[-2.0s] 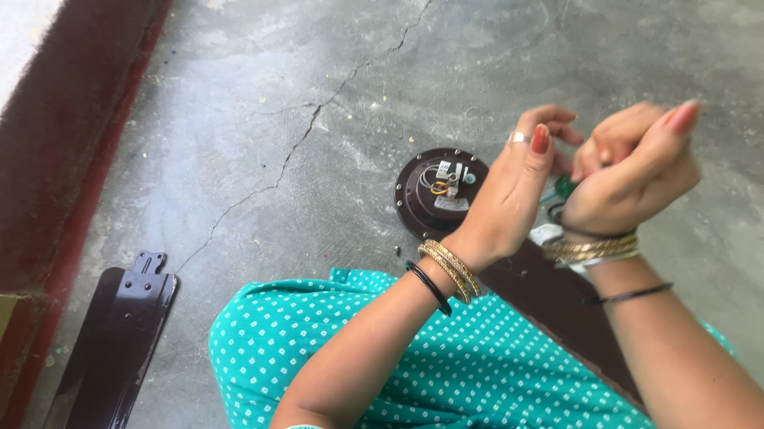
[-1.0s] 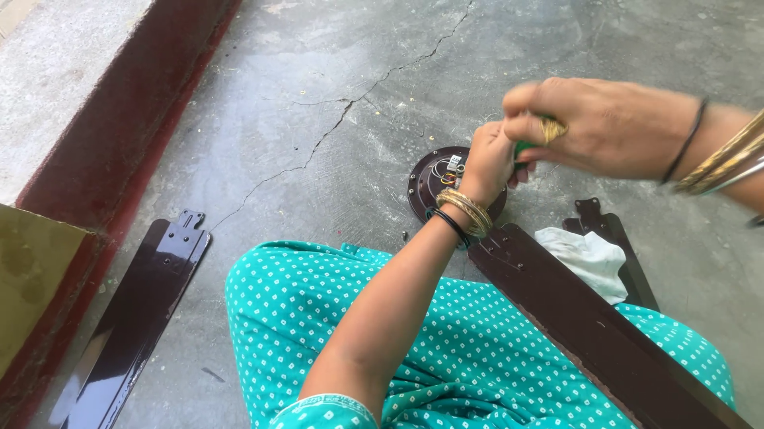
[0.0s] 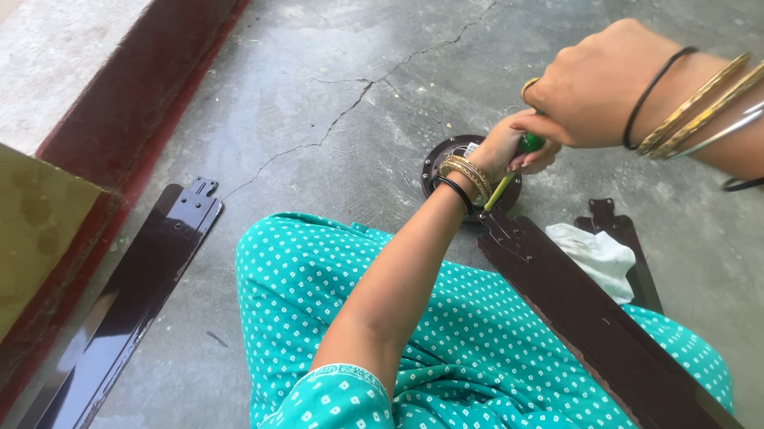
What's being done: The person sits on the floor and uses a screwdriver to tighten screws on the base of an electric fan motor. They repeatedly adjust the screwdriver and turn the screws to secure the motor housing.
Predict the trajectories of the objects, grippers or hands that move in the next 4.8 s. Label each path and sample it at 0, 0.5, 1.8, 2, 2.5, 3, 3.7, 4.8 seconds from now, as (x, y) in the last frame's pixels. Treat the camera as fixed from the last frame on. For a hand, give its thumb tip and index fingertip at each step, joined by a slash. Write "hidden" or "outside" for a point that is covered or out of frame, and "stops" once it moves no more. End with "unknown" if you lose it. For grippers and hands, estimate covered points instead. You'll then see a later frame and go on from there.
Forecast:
screwdriver with green handle and yellow shaft: (517, 166) (514, 165) (520, 153) (519, 148) (516, 146) (520, 138) (521, 141) (519, 155)
left hand: (550, 123)/(524, 156) (533, 114)/(533, 139) (524, 101)/(530, 142) (525, 105)/(522, 148) (515, 108)/(531, 147) (516, 99)/(532, 146) (514, 106)/(536, 134) (504, 122)/(533, 140)
right hand: (523, 129)/(567, 108) (521, 112)/(570, 102) (531, 139)/(545, 103) (529, 147)/(545, 104) (526, 155)/(530, 119) (534, 133)/(532, 109) (534, 126)/(529, 114) (533, 142)/(524, 138)

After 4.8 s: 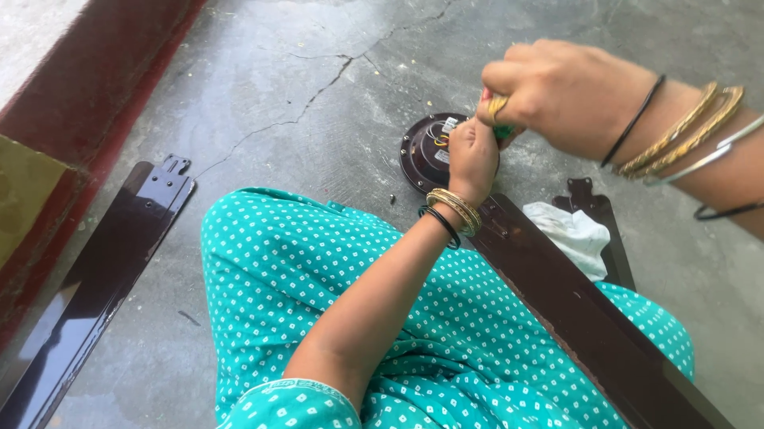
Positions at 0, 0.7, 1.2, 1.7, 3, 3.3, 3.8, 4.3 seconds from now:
screwdriver with green handle and yellow shaft: (497, 136) (508, 133) (507, 134) (507, 133) (480, 145) (470, 139) (485, 150) (537, 150)
left hand: (486, 105)/(515, 123) (492, 106)/(516, 119) (494, 101)/(512, 138) (495, 103)/(512, 140) (425, 181)/(423, 188) (425, 180)/(427, 186) (424, 180)/(427, 188) (425, 181)/(437, 199)
right hand: (505, 118)/(497, 114) (515, 110)/(511, 108) (516, 112)/(511, 109) (523, 112)/(511, 112) (518, 126)/(530, 121) (508, 120)/(519, 119) (503, 154)/(525, 131) (553, 142)/(585, 139)

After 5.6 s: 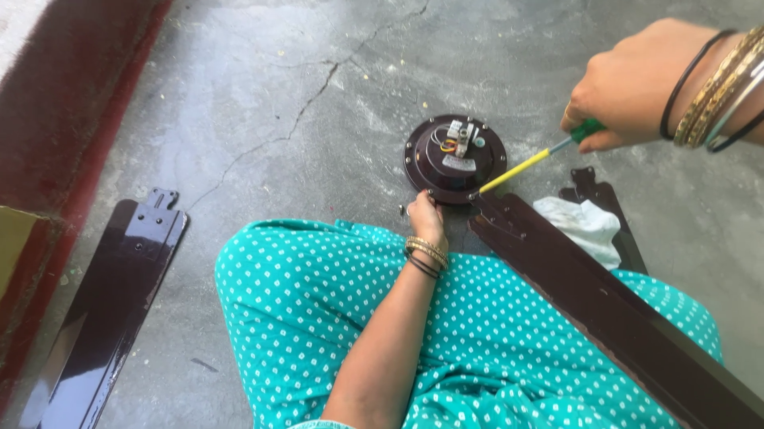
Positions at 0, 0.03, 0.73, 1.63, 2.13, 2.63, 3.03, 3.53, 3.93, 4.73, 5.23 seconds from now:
screwdriver with green handle and yellow shaft: (548, 151) (549, 150) (549, 169) (594, 183) (561, 167) (554, 164) (550, 167) (567, 234) (544, 259) (401, 122) (408, 114)
left hand: (424, 188)/(431, 197) (424, 188)/(432, 197) (429, 181)/(434, 197) (433, 183)/(436, 188) (434, 185)/(435, 189) (441, 184)/(439, 192) (439, 183)/(437, 187) (438, 188)/(436, 190) (478, 215)/(471, 174) (473, 168)/(483, 175) (476, 171)/(479, 179)
right hand: (599, 146)/(595, 128) (600, 146)/(596, 127) (575, 180)/(587, 155) (646, 206)/(629, 175) (620, 169)/(600, 150) (588, 170)/(582, 148) (573, 171)/(581, 164) (612, 264)/(606, 239) (592, 319)/(579, 282) (525, 177)/(512, 170) (502, 206)/(496, 194)

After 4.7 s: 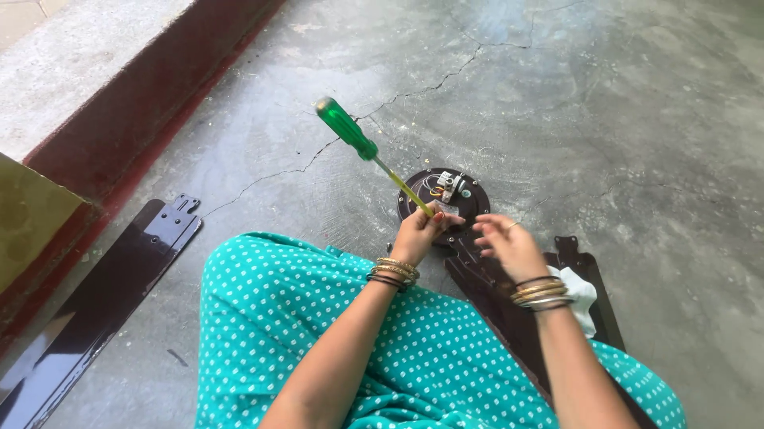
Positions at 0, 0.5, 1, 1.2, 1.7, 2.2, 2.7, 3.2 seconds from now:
screwdriver with green handle and yellow shaft: (382, 164) (388, 158) (406, 168) (404, 179) (389, 171) (380, 165) (389, 160) (400, 156)
right hand: (485, 225)/(477, 218) (471, 252)/(468, 241) (466, 254)/(462, 243) (469, 253)/(466, 243) (466, 243)/(461, 234) stops

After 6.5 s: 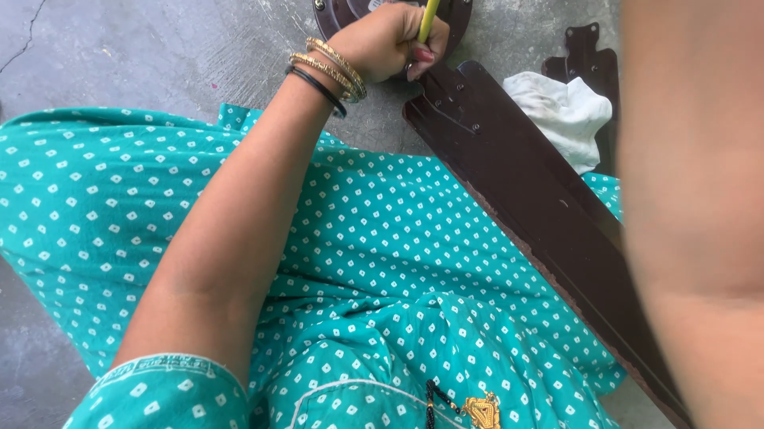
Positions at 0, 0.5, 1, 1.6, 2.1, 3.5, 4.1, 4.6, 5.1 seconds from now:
screwdriver with green handle and yellow shaft: (430, 14) outside outside outside outside outside outside outside outside
left hand: (428, 57)/(417, 65) (447, 56)/(449, 66) outside outside (452, 19)/(466, 9) outside (475, 10)/outside (480, 20)/(493, 8) (455, 7)/outside

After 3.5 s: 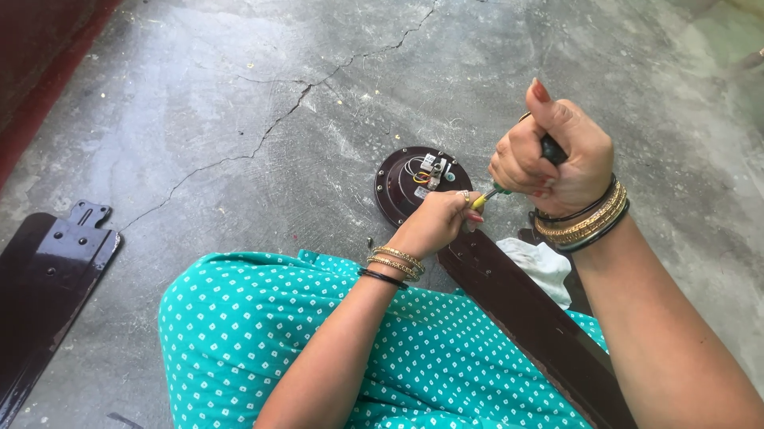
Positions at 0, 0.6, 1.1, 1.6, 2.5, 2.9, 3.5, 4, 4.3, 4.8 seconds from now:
screwdriver with green handle and yellow shaft: (493, 193) (492, 200) (502, 207) (481, 191) (492, 235) (491, 320) (477, 342) (518, 294) (524, 263) (527, 240)
left hand: (471, 211)/(477, 213) (471, 216)/(486, 206) (474, 223)/(483, 217) (462, 217)/(465, 207) (426, 228)/(430, 212) (442, 241)/(430, 252) (454, 264)/(444, 248) (427, 241)/(413, 244) (425, 234)/(408, 240) (413, 229)/(410, 235)
right hand: (551, 83)/(562, 174) (555, 101)/(576, 177) (577, 128)/(602, 189) (551, 88)/(545, 157) (565, 200)/(557, 240) (525, 406)/(528, 394) (490, 403)/(477, 375) (548, 344)/(530, 308) (592, 290)/(552, 263) (588, 248)/(548, 230)

